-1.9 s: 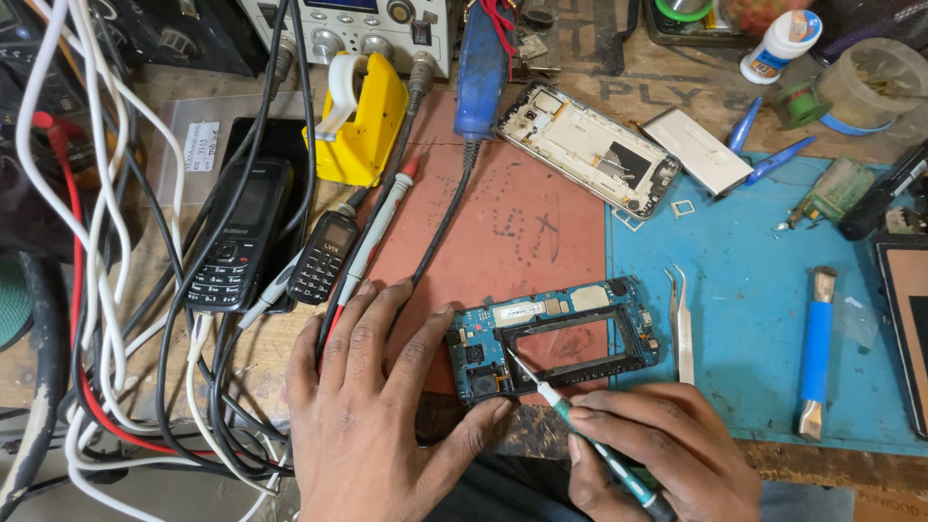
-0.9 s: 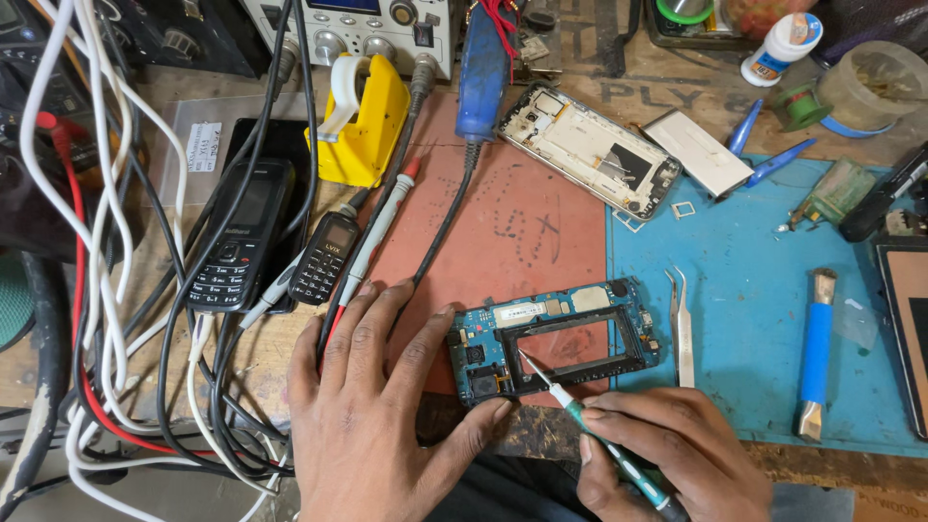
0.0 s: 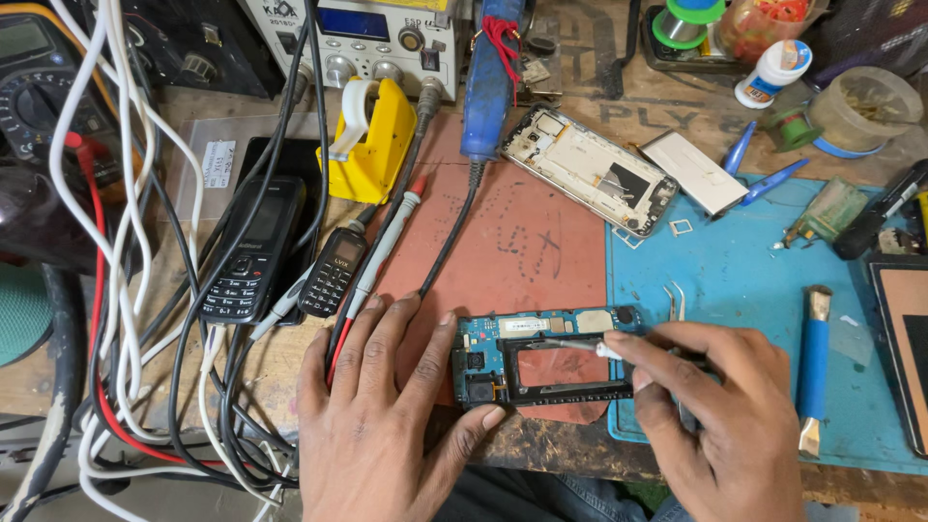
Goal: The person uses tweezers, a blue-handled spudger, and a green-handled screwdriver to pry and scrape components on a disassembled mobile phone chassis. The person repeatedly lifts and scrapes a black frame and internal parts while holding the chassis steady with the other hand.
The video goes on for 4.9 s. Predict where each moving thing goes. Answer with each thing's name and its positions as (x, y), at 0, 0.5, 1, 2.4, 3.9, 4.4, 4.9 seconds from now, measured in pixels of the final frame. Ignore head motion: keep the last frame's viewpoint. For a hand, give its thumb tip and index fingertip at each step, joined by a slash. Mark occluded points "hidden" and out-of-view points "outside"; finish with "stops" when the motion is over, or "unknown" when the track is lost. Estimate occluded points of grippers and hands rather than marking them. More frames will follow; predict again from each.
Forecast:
green-handled screwdriver: (626, 354) (600, 361) (597, 367) (603, 377) stops
right hand: (643, 373)/(627, 337) (591, 376)/(592, 346) (578, 379)/(585, 351) (588, 385)/(597, 356) (574, 384)/(589, 362) stops

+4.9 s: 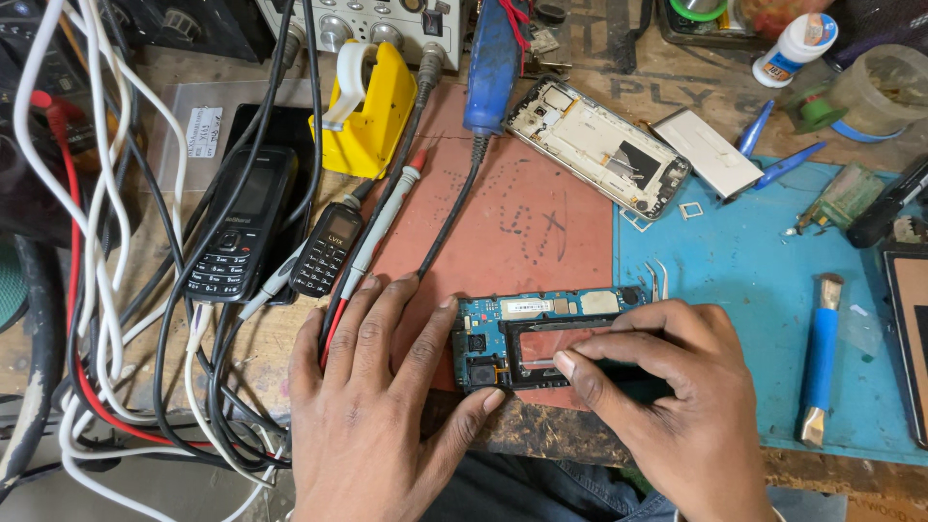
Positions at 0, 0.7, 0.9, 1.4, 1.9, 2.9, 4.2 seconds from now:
green-handled screwdriver: (606, 368) (606, 371) (605, 366) (605, 370) (603, 364) (609, 347) (613, 360)

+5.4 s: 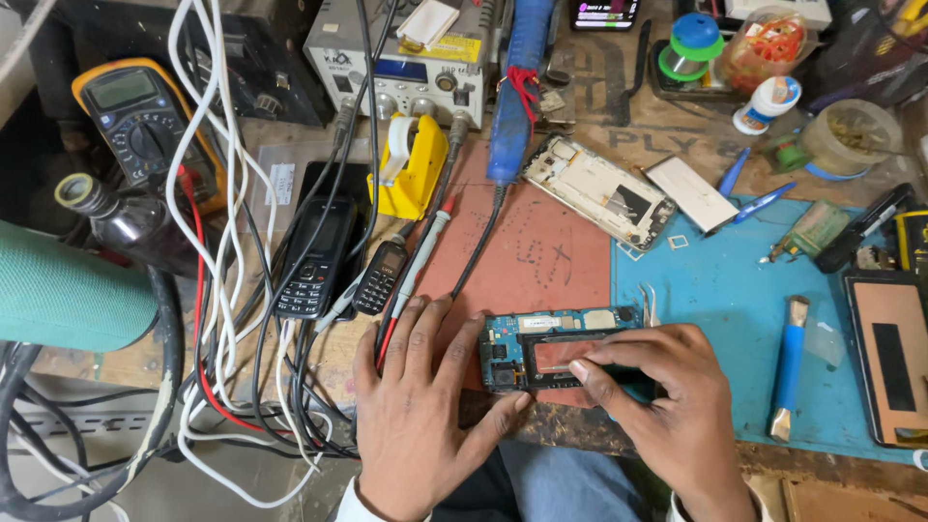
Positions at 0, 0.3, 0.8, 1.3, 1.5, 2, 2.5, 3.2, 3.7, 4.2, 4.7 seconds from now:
green-handled screwdriver: (612, 371) (618, 368) (592, 374) (583, 375) (610, 373) (607, 356) (671, 329) (640, 356) (620, 338) (657, 346) (663, 365)
phone chassis with blue circuit board: (563, 349) (573, 348) (543, 351) (532, 348) (525, 345) (525, 349) (556, 345) (552, 348) (549, 340) (547, 359) (544, 356)
left hand: (522, 397)/(473, 308) (538, 397)/(481, 303) (499, 401)/(454, 314) (490, 399)/(441, 311) (480, 393)/(432, 307) (485, 395)/(436, 307) (508, 392)/(458, 305) (509, 398)/(448, 326) (492, 362)/(443, 318) (613, 446)/(507, 339) (556, 431)/(570, 361)
right hand: (582, 371)/(594, 352) (590, 369)/(604, 351) (562, 374)/(573, 355) (554, 378)/(571, 361) (575, 372)/(597, 355) (598, 368)/(610, 334) (654, 386)/(683, 313) (584, 387)/(621, 321) (573, 399)/(609, 297) (603, 395)/(670, 305) (636, 451)/(653, 333)

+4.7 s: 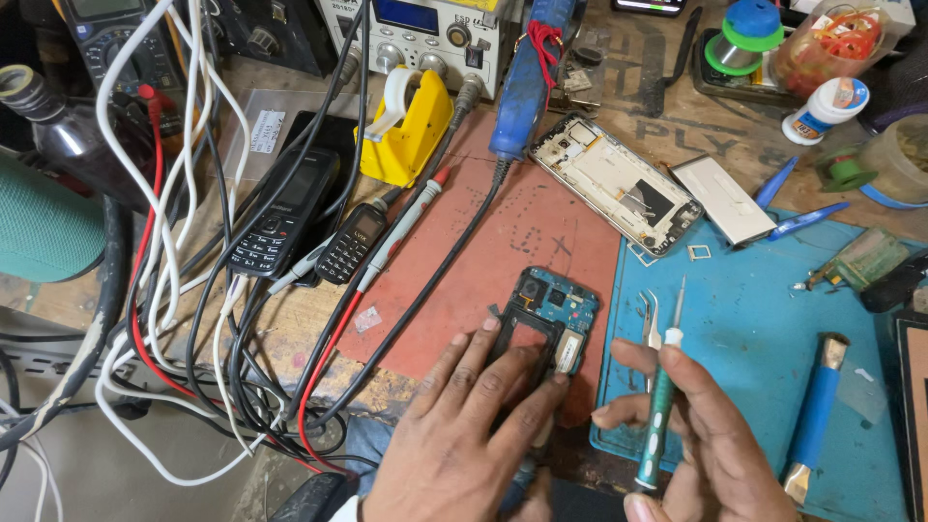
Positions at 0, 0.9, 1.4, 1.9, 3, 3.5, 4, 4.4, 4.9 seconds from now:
green-handled screwdriver: (663, 391) (599, 398) (579, 414) (591, 408) (595, 403) (592, 407) (589, 405) (592, 408) (594, 413)
left hand: (532, 447)/(559, 372) (540, 420)/(491, 356) (539, 420)/(485, 372) (539, 416)/(486, 372) (538, 418)/(485, 377) (537, 421)/(484, 380) (535, 420)/(485, 384) stops
right hand: (618, 483)/(656, 355) (591, 424)/(609, 391) (583, 422)/(601, 394) (594, 428)/(611, 400) (584, 426)/(610, 393) (587, 419)/(609, 393) (576, 426)/(601, 394) (584, 424)/(612, 396) (588, 435)/(613, 407)

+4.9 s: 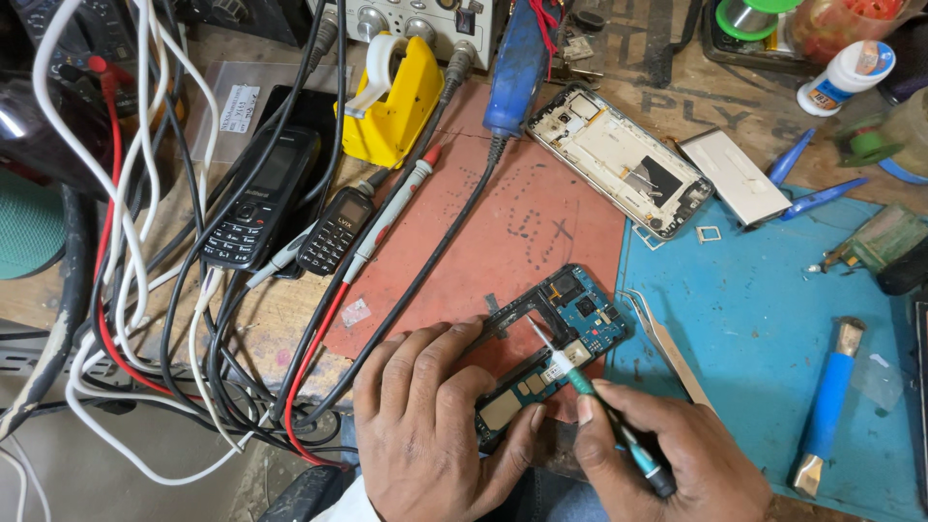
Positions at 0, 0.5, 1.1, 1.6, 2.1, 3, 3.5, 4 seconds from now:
right hand: (588, 421)/(614, 393) (592, 400)/(620, 373) (579, 416)/(604, 388) (592, 404)/(617, 377) (575, 416)/(598, 385) (595, 412)/(616, 389) (588, 406)/(615, 381) (586, 404)/(612, 379)

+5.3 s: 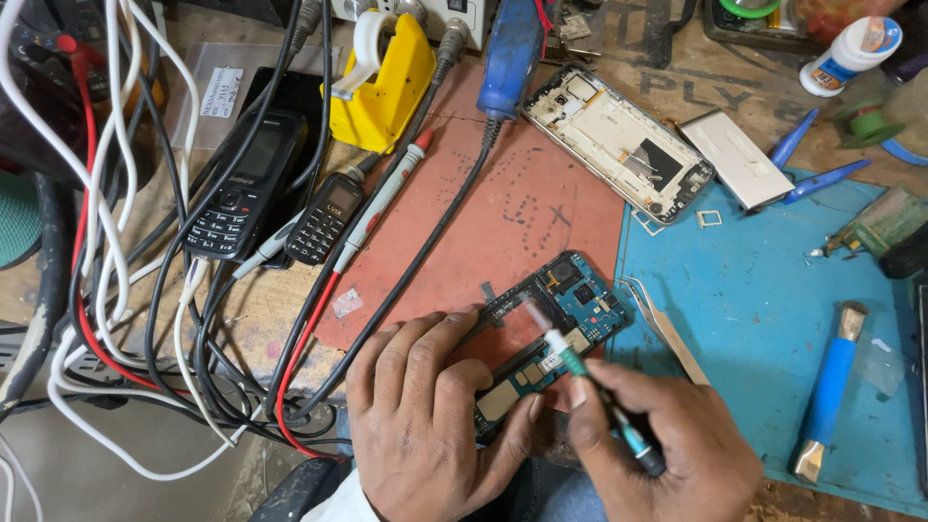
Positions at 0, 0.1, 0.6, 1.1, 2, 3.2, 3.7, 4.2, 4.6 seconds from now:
green-handled screwdriver: (590, 381) (586, 385) (591, 390) (609, 384) (602, 390) (586, 386) (597, 382) (601, 382) (582, 390)
left hand: (532, 396)/(475, 366) (532, 396)/(478, 367) (514, 445)/(439, 406) stops
right hand: (581, 400)/(608, 371) (580, 398)/(603, 369) (584, 402)/(614, 377) (601, 400)/(628, 380) (602, 427)/(607, 393) (574, 422)/(597, 389) (589, 395)/(620, 368) (603, 380)/(632, 357) (585, 407)/(606, 381)

